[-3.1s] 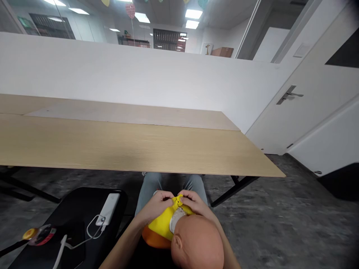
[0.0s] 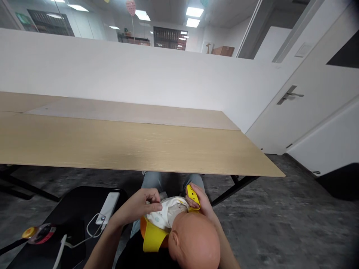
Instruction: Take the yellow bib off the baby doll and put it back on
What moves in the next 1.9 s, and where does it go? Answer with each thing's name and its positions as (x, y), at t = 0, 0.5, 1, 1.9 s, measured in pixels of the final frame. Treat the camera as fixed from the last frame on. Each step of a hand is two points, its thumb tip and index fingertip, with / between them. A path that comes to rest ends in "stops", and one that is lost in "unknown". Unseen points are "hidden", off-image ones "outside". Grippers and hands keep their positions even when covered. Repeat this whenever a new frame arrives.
left hand: (162, 208)/(157, 211) (172, 234)/(177, 206) (173, 229)/(177, 204) (171, 233)/(178, 204)

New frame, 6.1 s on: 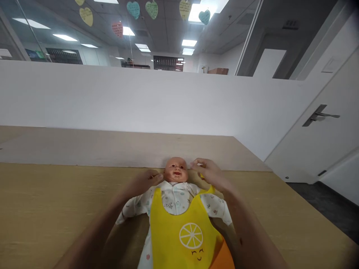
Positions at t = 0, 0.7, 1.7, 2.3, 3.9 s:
yellow bib with orange pocket: (186, 235) (186, 237) (178, 219) (176, 222) (174, 218)
left hand: (162, 177)/(160, 185) (158, 207)/(156, 202) (160, 191)/(157, 187) (157, 196)/(163, 182) (170, 166)/(172, 169)
right hand: (191, 163)/(192, 170) (192, 162)/(194, 156) (193, 186)/(194, 186) (202, 196)/(196, 193) (185, 170)/(185, 168)

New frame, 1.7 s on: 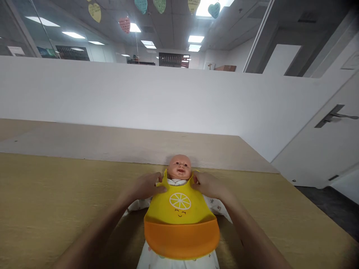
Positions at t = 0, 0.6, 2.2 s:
left hand: (163, 187)/(160, 183) (160, 191)/(166, 179) (174, 163)/(176, 167)
right hand: (196, 184)/(196, 184) (205, 194)/(198, 191) (188, 168)/(188, 166)

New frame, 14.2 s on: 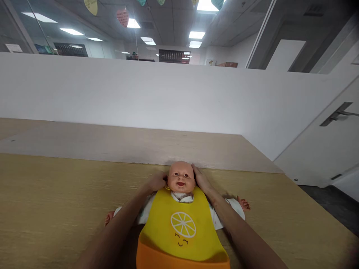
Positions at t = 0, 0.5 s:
left hand: (169, 186)/(172, 184) (166, 180)/(161, 182)

